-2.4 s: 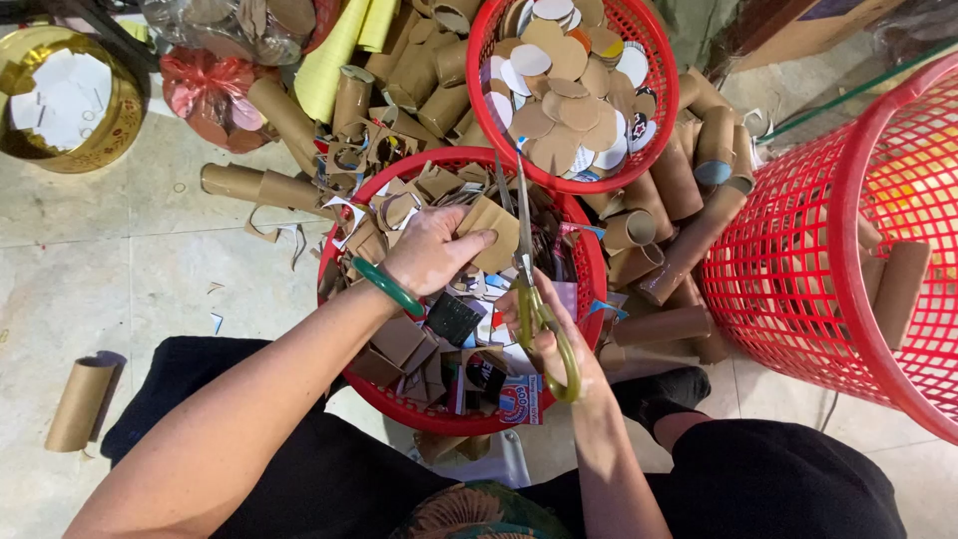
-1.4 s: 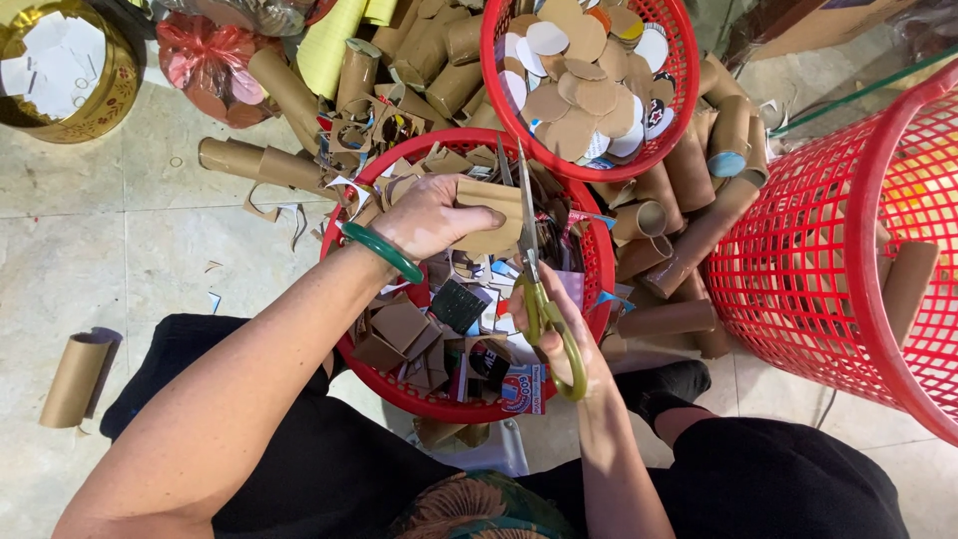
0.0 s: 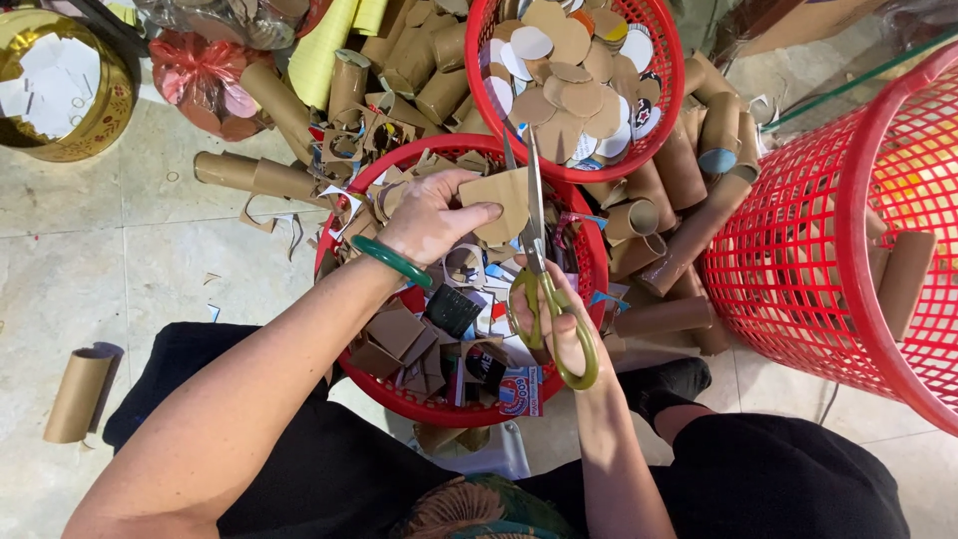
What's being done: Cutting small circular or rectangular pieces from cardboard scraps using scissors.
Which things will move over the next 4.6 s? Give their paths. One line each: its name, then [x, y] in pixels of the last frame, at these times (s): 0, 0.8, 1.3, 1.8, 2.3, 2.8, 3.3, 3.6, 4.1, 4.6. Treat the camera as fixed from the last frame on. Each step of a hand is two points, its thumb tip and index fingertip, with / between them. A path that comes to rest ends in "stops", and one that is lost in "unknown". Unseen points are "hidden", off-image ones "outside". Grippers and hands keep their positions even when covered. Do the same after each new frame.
left hand: [496, 211]/[491, 194] [497, 200]/[487, 186] [500, 214]/[504, 196] [500, 219]/[499, 195] [499, 221]/[494, 198] [498, 218]/[496, 201] [490, 230]/[491, 216] [482, 204]/[476, 193] [491, 209]/[485, 195] [481, 193]/[476, 183]
right hand: [572, 329]/[518, 261] [567, 326]/[508, 256] [563, 324]/[512, 264] [581, 330]/[513, 268] [576, 332]/[513, 266] [576, 339]/[510, 263] [581, 331]/[517, 257] [587, 322]/[523, 269] [592, 329]/[525, 270] [576, 328]/[530, 277]

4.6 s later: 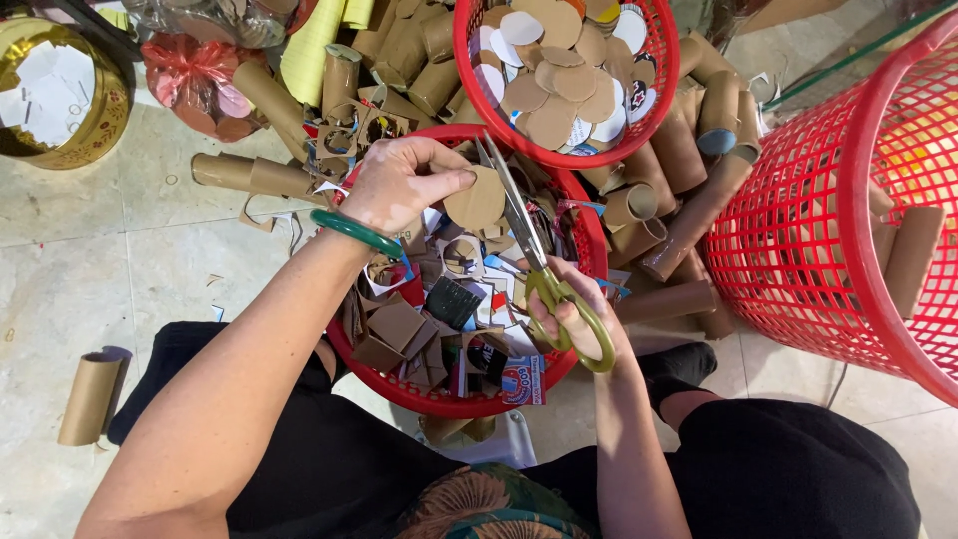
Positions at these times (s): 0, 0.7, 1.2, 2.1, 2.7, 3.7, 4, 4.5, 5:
olive-handled scissors: [534, 255] [596, 238] [615, 247] [595, 254] [580, 255] [589, 257] [590, 257] [588, 258] [582, 262]
brown cardboard piece: [474, 198] [504, 170] hidden hidden hidden hidden hidden hidden hidden
brown cardboard piece: hidden [561, 287] [561, 287] [527, 203] [553, 190] [548, 196] [551, 210] stops
left hand: [468, 181]/[463, 172] [490, 155]/[477, 153] [557, 316]/[569, 270] [505, 204]/[507, 193] [539, 201]/[519, 152] [534, 201]/[532, 162] [535, 211]/[539, 180] [534, 208]/[531, 184] [534, 201]/[519, 180]
right hand: [567, 313]/[522, 265] [632, 287]/[571, 250] [635, 293]/[591, 254] [616, 296]/[576, 259] [599, 311]/[576, 246] [622, 311]/[565, 255] [631, 330]/[568, 252] [622, 332]/[584, 252] [620, 337]/[574, 256]

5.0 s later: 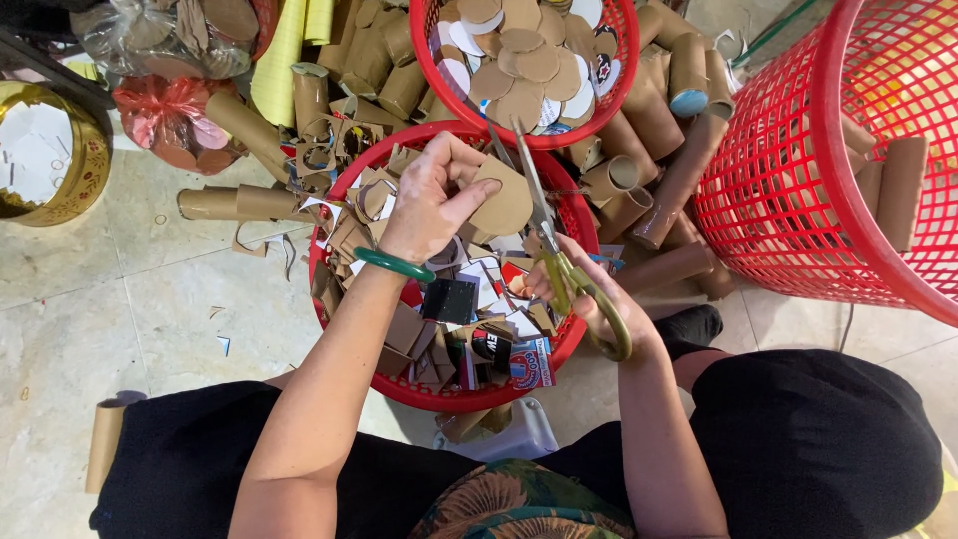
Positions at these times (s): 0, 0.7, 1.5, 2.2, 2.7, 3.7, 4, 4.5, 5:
brown cardboard piece: [500, 198] [492, 164] [500, 176] [500, 183] [499, 196] [497, 191] [495, 196] stops
left hand: [495, 186]/[476, 168] [496, 178]/[477, 166] [505, 191]/[509, 189] [499, 189]/[506, 184] [498, 203]/[504, 203] [500, 191]/[505, 186] [499, 196]/[501, 197] [497, 194]/[500, 194] [497, 202]/[490, 205]
right hand: [590, 307]/[544, 235] [553, 285]/[523, 240] [577, 277]/[532, 237] [588, 287]/[529, 243] [589, 293]/[536, 239] [585, 281]/[536, 242] [588, 283]/[528, 250] [589, 296]/[528, 255] [584, 291]/[527, 256]

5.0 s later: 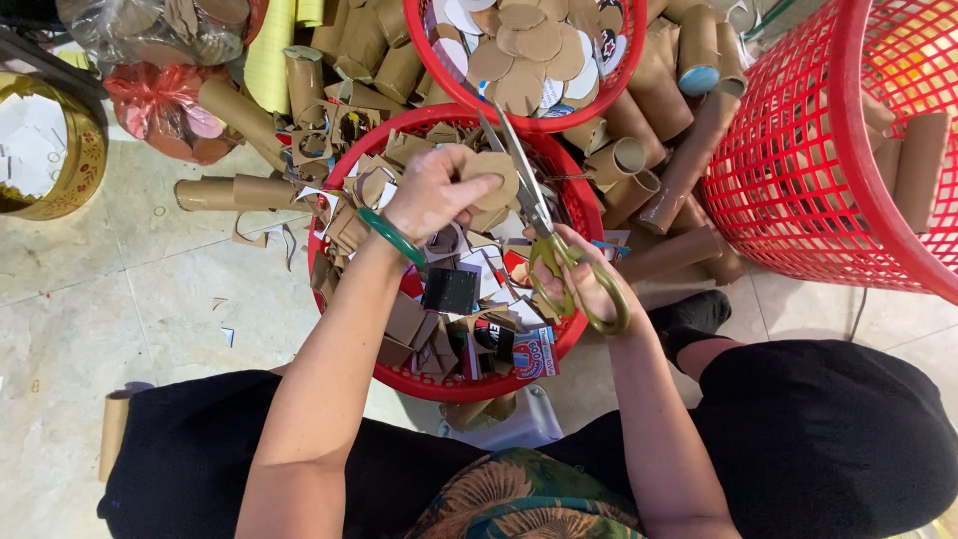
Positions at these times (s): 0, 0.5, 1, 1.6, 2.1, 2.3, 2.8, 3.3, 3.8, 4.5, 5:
olive-handled scissors: [542, 225] [547, 223] [565, 214] [564, 215] [560, 226] [566, 215] [549, 222] [542, 218] [560, 222] [565, 229] [559, 223]
brown cardboard piece: [489, 180] [499, 180] [494, 127] [476, 19] stops
brown cardboard piece: hidden hidden [496, 225] [496, 225] [512, 220] [525, 198] [633, 164] [614, 185] hidden hidden hidden
left hand: [495, 181]/[487, 183] [498, 174]/[496, 171] [477, 125]/[469, 119] [481, 235]/[473, 217] [485, 214]/[473, 212] [476, 180]/[463, 172] [476, 147]/[460, 135] [505, 166]/[487, 152] [505, 165]/[491, 148] [504, 179]/[496, 160] [511, 194]/[503, 170]
right hand: [585, 271]/[527, 236] [584, 258]/[529, 235] [589, 245]/[548, 223] [578, 239]/[547, 220] [567, 243]/[545, 227] [588, 249]/[552, 214] [556, 268]/[554, 205] [550, 273]/[541, 203] [585, 272]/[549, 214] [579, 269]/[555, 226] [600, 281]/[541, 224]

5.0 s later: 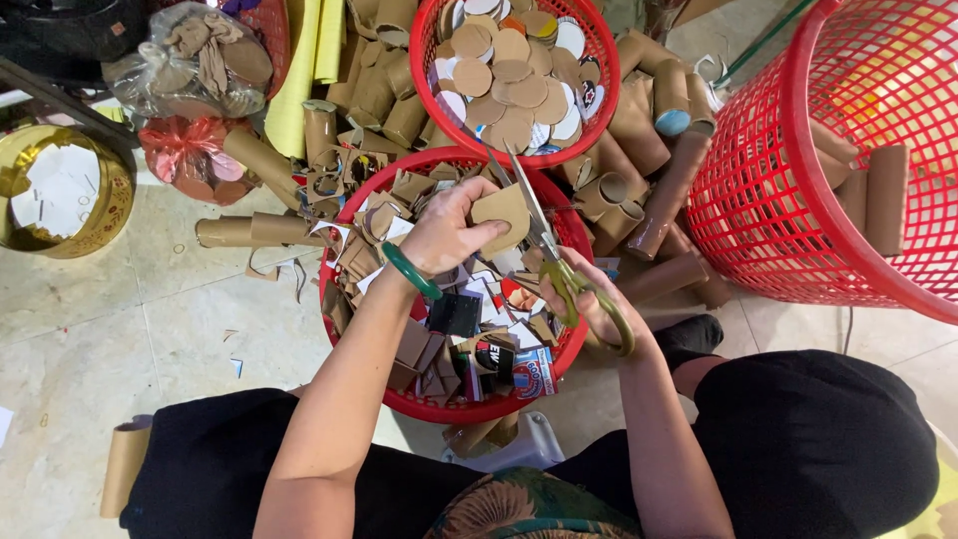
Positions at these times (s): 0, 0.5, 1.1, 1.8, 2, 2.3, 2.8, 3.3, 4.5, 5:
olive-handled scissors: [549, 252] [533, 256] [544, 258] [537, 252] [529, 252] [533, 248] [536, 256] [533, 250] [525, 262] [525, 254]
brown cardboard piece: [501, 217] [473, 201] [474, 211] [472, 198] [471, 192] [485, 200] [471, 202] [469, 202] [456, 219] [475, 208]
left hand: [506, 227]/[499, 206] [487, 201]/[480, 182] [495, 208]/[492, 193] [492, 196]/[482, 186] [488, 189]/[481, 176] [506, 202]/[503, 190] [506, 214]/[508, 193] [504, 212]/[505, 196] [481, 227]/[486, 219] [494, 206]/[497, 194]
right hand: [586, 300]/[534, 254] [556, 302]/[523, 254] [580, 304]/[531, 262] [561, 291]/[525, 255] [543, 291]/[517, 253] [552, 298]/[533, 240] [564, 303]/[526, 262] [565, 296]/[523, 252] [560, 308]/[511, 264] [550, 299]/[519, 250]

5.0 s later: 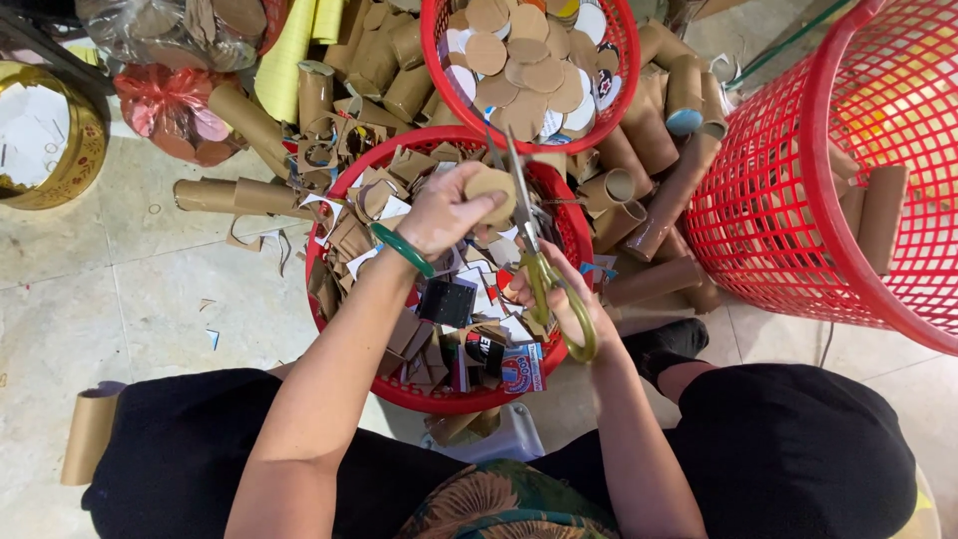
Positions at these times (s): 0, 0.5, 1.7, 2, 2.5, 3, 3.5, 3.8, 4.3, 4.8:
olive-handled scissors: [531, 247] [539, 251] [549, 257] [559, 251] [576, 241] [560, 250] [550, 251] [538, 253] [532, 253] [523, 255]
brown cardboard piece: [491, 196] [490, 194] [508, 212] [499, 180] [503, 92] stops
red-orange printed card with white back: [509, 284] [509, 284] [509, 284] [509, 284] [509, 284] [502, 266] [477, 192] [484, 192] [479, 199] [470, 207]
left hand: [500, 193]/[504, 181] [494, 197]/[497, 187] [500, 208]/[498, 203] [481, 180]/[484, 184] [501, 256]/[506, 253] [489, 262]/[480, 257] [456, 199]/[446, 194] [462, 185]/[465, 181] [487, 192]/[459, 166] [491, 200]/[478, 192]
right hand: [557, 295]/[523, 242] [566, 298]/[525, 253] [568, 288]/[533, 259] [578, 280]/[540, 259] [589, 254]/[559, 243] [564, 269]/[547, 250] [563, 272]/[536, 253] [559, 280]/[523, 255] [553, 296]/[529, 245] [539, 300]/[515, 247]

